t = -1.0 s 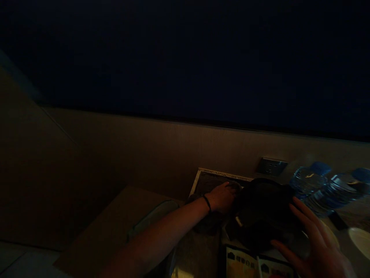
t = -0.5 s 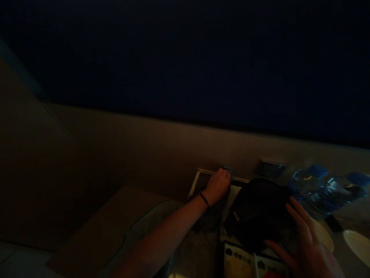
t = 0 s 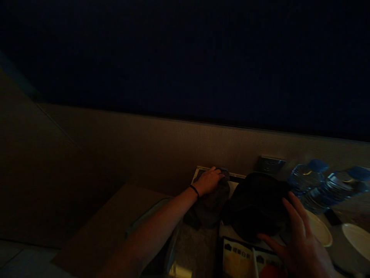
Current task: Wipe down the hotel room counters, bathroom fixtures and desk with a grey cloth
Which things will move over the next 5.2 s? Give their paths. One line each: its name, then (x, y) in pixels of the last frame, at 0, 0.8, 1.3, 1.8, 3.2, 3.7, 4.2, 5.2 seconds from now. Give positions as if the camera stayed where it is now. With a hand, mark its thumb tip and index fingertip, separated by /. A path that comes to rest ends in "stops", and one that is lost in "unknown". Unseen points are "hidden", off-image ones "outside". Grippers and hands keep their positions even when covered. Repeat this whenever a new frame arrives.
grey cloth: (210, 202) (197, 270) hidden hidden hidden hidden hidden hidden
white mug: (357, 243) (357, 243) (357, 243) (360, 247) outside outside outside (365, 241)
left hand: (219, 181)/(223, 181) outside/(208, 260) unknown
right hand: (264, 228)/(285, 199) (260, 210)/(277, 178) (310, 247)/(325, 216) outside unknown

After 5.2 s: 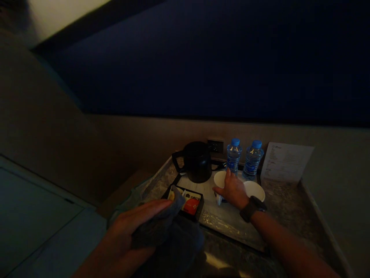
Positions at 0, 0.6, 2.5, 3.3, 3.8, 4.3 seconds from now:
grey cloth: (171, 236) (224, 213) hidden (161, 259) (177, 239) (174, 199)
white mug: (221, 184) hidden (252, 207) (220, 185) stops
left hand: (153, 238)/(169, 203) (232, 249)/(244, 222) unknown
right hand: (216, 187)/(228, 169) (237, 212)/(232, 182) (264, 192)/(246, 182) (214, 187)/(219, 172) (214, 188)/(221, 171) (246, 155)/(254, 149)

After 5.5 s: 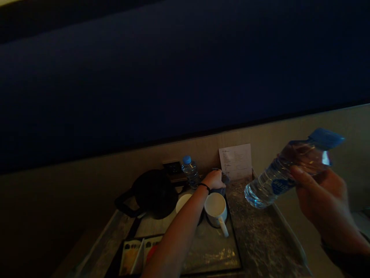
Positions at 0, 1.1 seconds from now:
grey cloth: (220, 181) (148, 168)
water bottle with blue cap: (289, 171) (208, 170)
left hand: (224, 189)/(223, 180) (145, 166)/(140, 149)
right hand: (290, 168)/(290, 162) (202, 170)/(207, 161)

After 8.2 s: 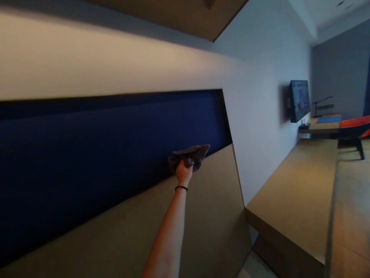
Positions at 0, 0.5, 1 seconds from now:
grey cloth: (190, 157) (229, 138) (281, 182)
left hand: (191, 163)/(187, 162) (227, 141)/(224, 141) (280, 173)/(280, 176)

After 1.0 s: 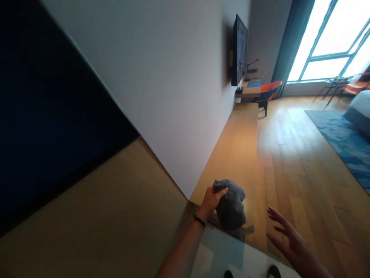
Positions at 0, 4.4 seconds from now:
grey cloth: (231, 204) (237, 165)
left hand: (228, 189)/(228, 187) (242, 159)/(237, 158)
right hand: (269, 232)/(269, 211) (253, 135)/(250, 135)

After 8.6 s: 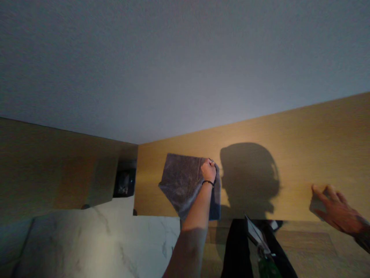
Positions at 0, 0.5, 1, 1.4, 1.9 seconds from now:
left hand: (212, 168)/(214, 169) (213, 172)/(215, 174) (213, 176)/(214, 179) (213, 184)/(214, 187) (213, 180)/(215, 182)

